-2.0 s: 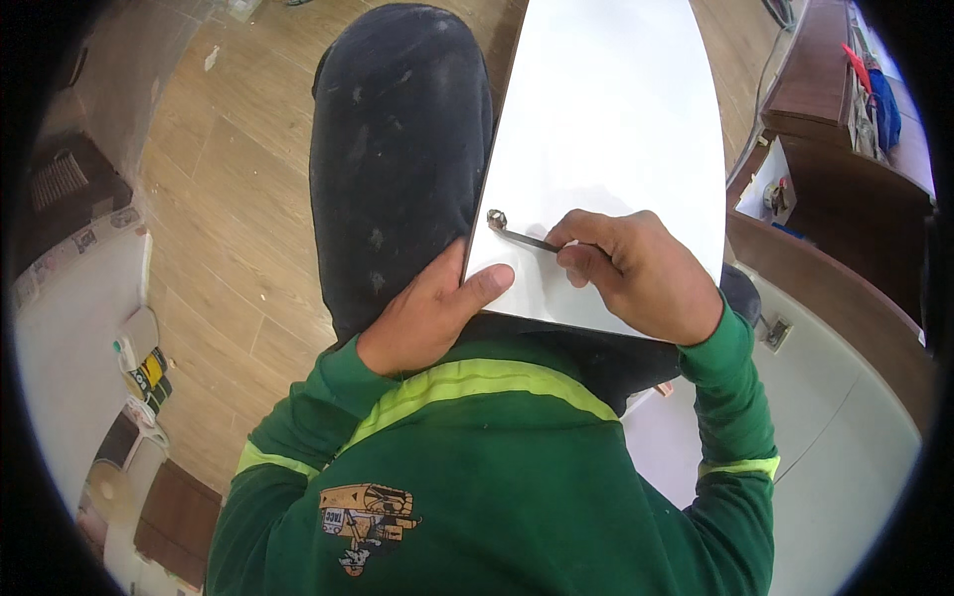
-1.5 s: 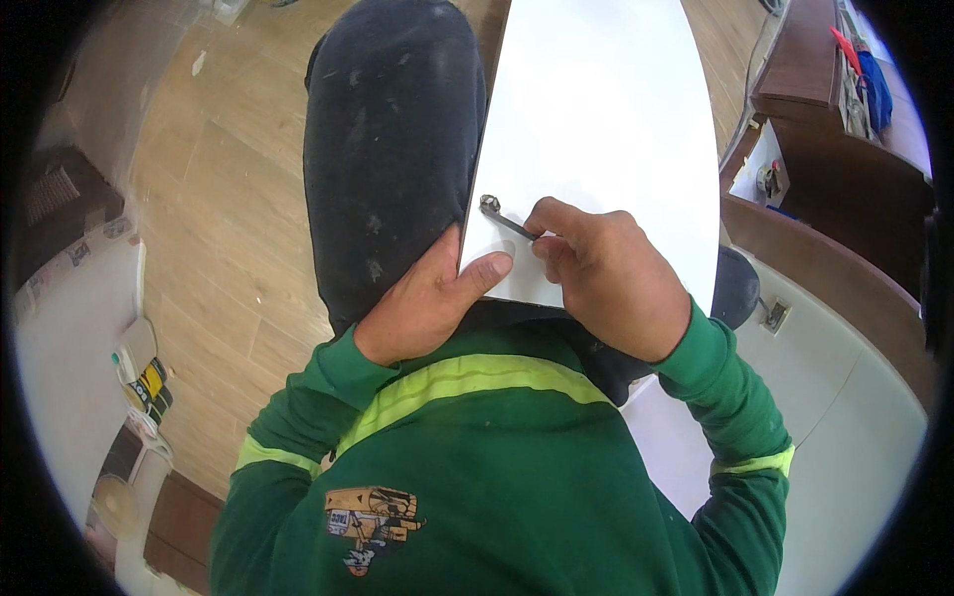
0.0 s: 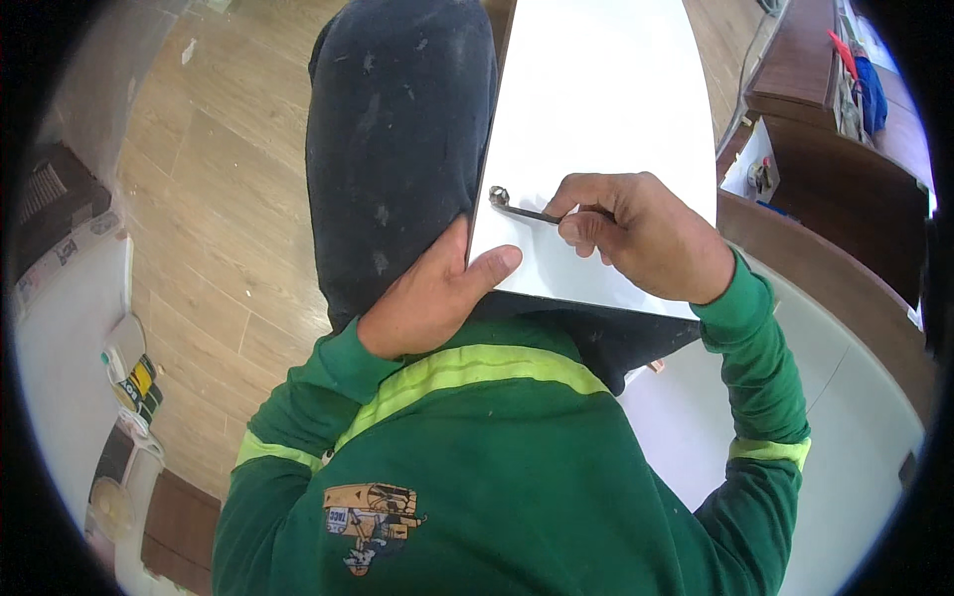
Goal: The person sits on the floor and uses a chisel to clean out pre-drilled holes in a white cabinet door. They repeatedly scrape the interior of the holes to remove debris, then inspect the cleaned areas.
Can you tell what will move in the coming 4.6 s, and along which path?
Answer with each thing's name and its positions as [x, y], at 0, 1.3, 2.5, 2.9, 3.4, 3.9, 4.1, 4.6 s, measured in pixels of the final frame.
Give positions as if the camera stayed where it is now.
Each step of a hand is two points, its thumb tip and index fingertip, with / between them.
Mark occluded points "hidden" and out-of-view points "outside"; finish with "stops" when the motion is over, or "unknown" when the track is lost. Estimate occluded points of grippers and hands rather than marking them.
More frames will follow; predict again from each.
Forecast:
white cabinet door: [599, 72] [600, 72] [616, 87] [617, 88] stops
wooden-handled chisel: [593, 231] [581, 231] [576, 262] [589, 252] [584, 250] [582, 251] [587, 254] [593, 243]
right hand: [573, 217]/[562, 224] [568, 214]/[557, 219] [559, 243]/[556, 235] [569, 241]/[568, 236] [568, 237]/[559, 230] [568, 230]/[565, 238] [570, 234]/[566, 244] [577, 228]/[574, 232]

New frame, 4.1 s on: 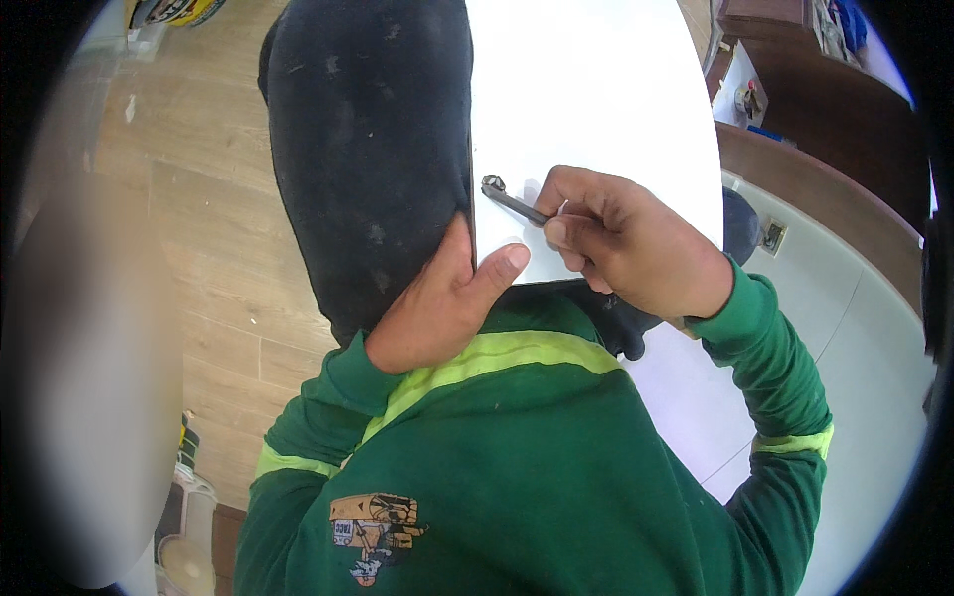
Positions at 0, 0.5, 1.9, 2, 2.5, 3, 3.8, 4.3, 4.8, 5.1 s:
wooden-handled chisel: [581, 243] [586, 230] [569, 271] [572, 262] [568, 281] [576, 250] [575, 236] [586, 213] [589, 203] [583, 215]
right hand: [559, 224]/[557, 236] [567, 217]/[564, 221] [552, 239]/[550, 231] [553, 236]/[553, 231] [542, 231]/[540, 233] [559, 228]/[557, 224] [556, 219]/[557, 224] [568, 202]/[570, 211] [574, 197]/[571, 204] [569, 207]/[565, 210]

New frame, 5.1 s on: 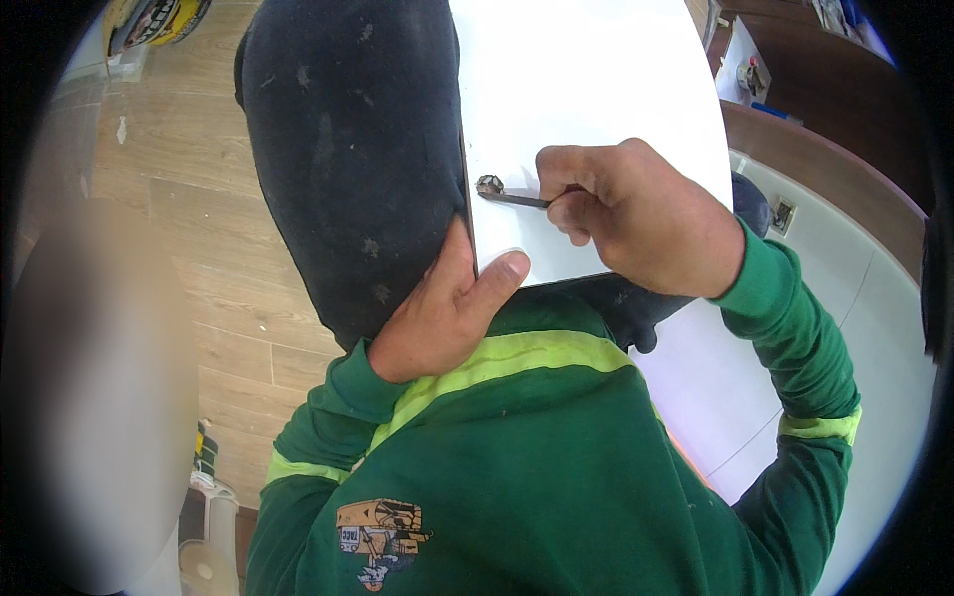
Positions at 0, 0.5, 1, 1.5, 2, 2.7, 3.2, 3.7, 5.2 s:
white cabinet door: [577, 51] [578, 35] [582, 42] [585, 38] [586, 34] [588, 43] [581, 46] [584, 56] [774, 77]
wooden-handled chisel: [584, 213] [586, 220] [572, 241] [583, 220] [586, 223] [589, 203] [593, 184] [583, 208] [758, 271]
left hand: [521, 246]/[504, 207] [517, 249]/[506, 206] [522, 247]/[509, 201] [521, 247]/[511, 211] [521, 244]/[514, 205] [521, 244]/[513, 205] [516, 250]/[502, 210] [521, 252]/[506, 209] [732, 247]/[722, 248]
right hand: [569, 205]/[565, 209] [568, 213]/[563, 216] [551, 217]/[548, 216] [562, 202]/[568, 216] [564, 215]/[562, 218] [565, 202]/[563, 206] [571, 178]/[577, 189] [564, 207]/[555, 205] [792, 254]/[780, 235]

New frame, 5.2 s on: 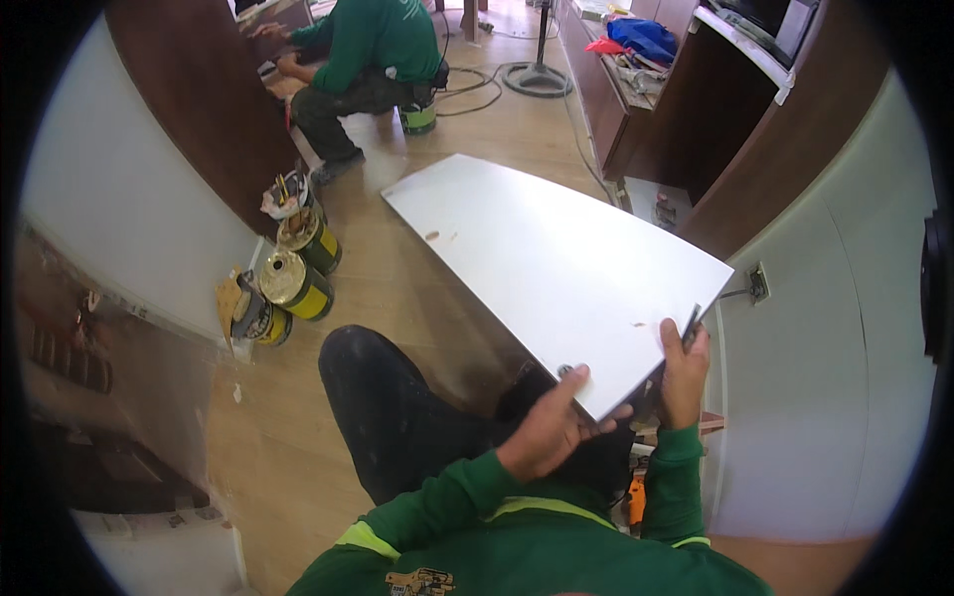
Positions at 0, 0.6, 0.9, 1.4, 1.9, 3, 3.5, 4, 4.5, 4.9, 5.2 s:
white cabinet door: [549, 250] [616, 307] [621, 299] [603, 292] [588, 294] stops
wooden-handled chisel: [674, 358] [726, 389] [730, 388] [702, 457] [668, 484] [662, 473] [683, 459] [660, 475] [654, 473] [646, 474] [663, 472]
left hand: [583, 366]/[612, 371] [620, 477]/[630, 471] [605, 318]/[606, 296] [620, 354]/[642, 372] [638, 371]/[659, 381] [635, 368]/[664, 383] stops
right hand: [674, 321]/[682, 316] [726, 343]/[724, 332] [724, 344]/[724, 345] [703, 422]/[690, 434] [665, 442]/[668, 451] [660, 430]/[668, 438] [665, 423]/[669, 431] [663, 436]/[670, 438] [659, 437]/[666, 437] [656, 428]/[664, 436] [665, 434]/[670, 433]

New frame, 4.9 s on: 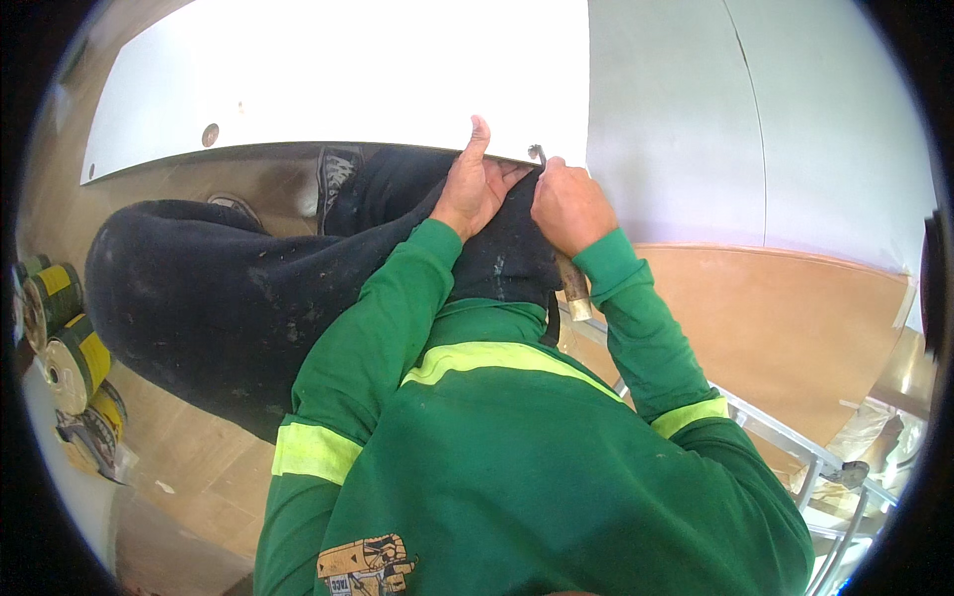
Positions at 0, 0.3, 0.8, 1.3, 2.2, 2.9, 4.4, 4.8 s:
white cabinet door: [361, 60] [361, 60] [363, 59] [363, 58] [365, 62] [371, 63] [355, 41] [323, 48]
wooden-handled chisel: [560, 234] [580, 224] [555, 231] [574, 225] [572, 225] [590, 178] [608, 144] [606, 163]
left hand: [474, 113]/[518, 116] [473, 112]/[516, 114] [469, 111]/[513, 115] [473, 113]/[516, 114] [468, 112]/[513, 114] [464, 112]/[507, 115] [454, 116]/[511, 113] [439, 130]/[488, 127]
right hand: [542, 176]/[555, 181] [558, 179]/[562, 175] [544, 183]/[550, 184] [555, 179]/[559, 176] [549, 177]/[557, 176] [564, 164]/[569, 160] [558, 152]/[550, 145] [573, 176]/[568, 163]

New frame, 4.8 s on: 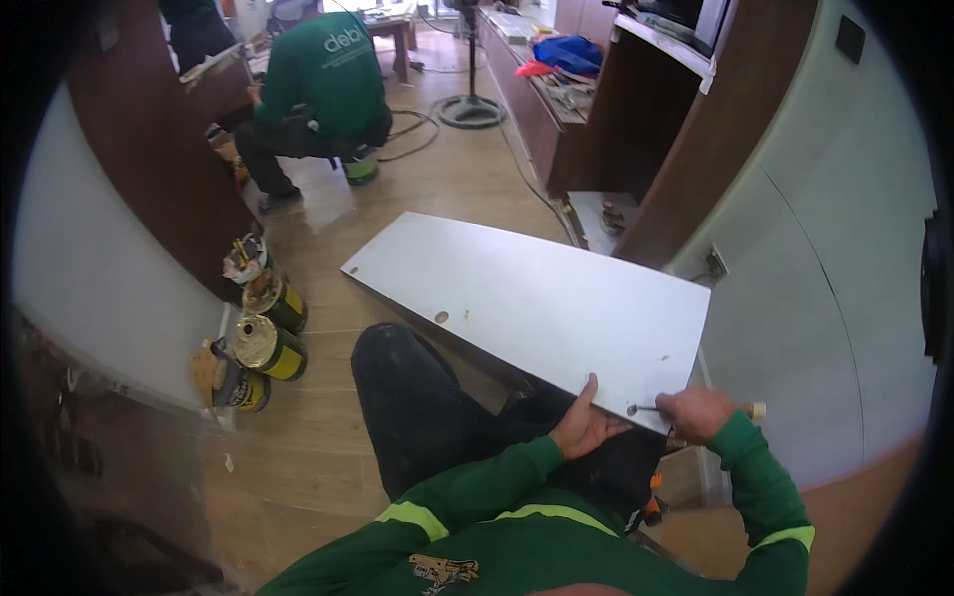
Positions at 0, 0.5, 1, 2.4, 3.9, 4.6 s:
white cabinet door: [540, 301] [531, 308] [479, 295] [457, 303] stops
wooden-handled chisel: [698, 410] [632, 407] [569, 381] [569, 408] [576, 422] [571, 413]
left hand: [592, 374]/[627, 381] [521, 385]/[553, 375] [437, 389]/[477, 365] [518, 390]/[523, 377] [521, 389]/[532, 383] [515, 391]/[525, 385]
right hand: [672, 419]/[671, 410] [608, 409]/[609, 400] [548, 373]/[537, 375] [539, 397]/[550, 391] [540, 404]/[552, 401] [533, 403]/[542, 395]

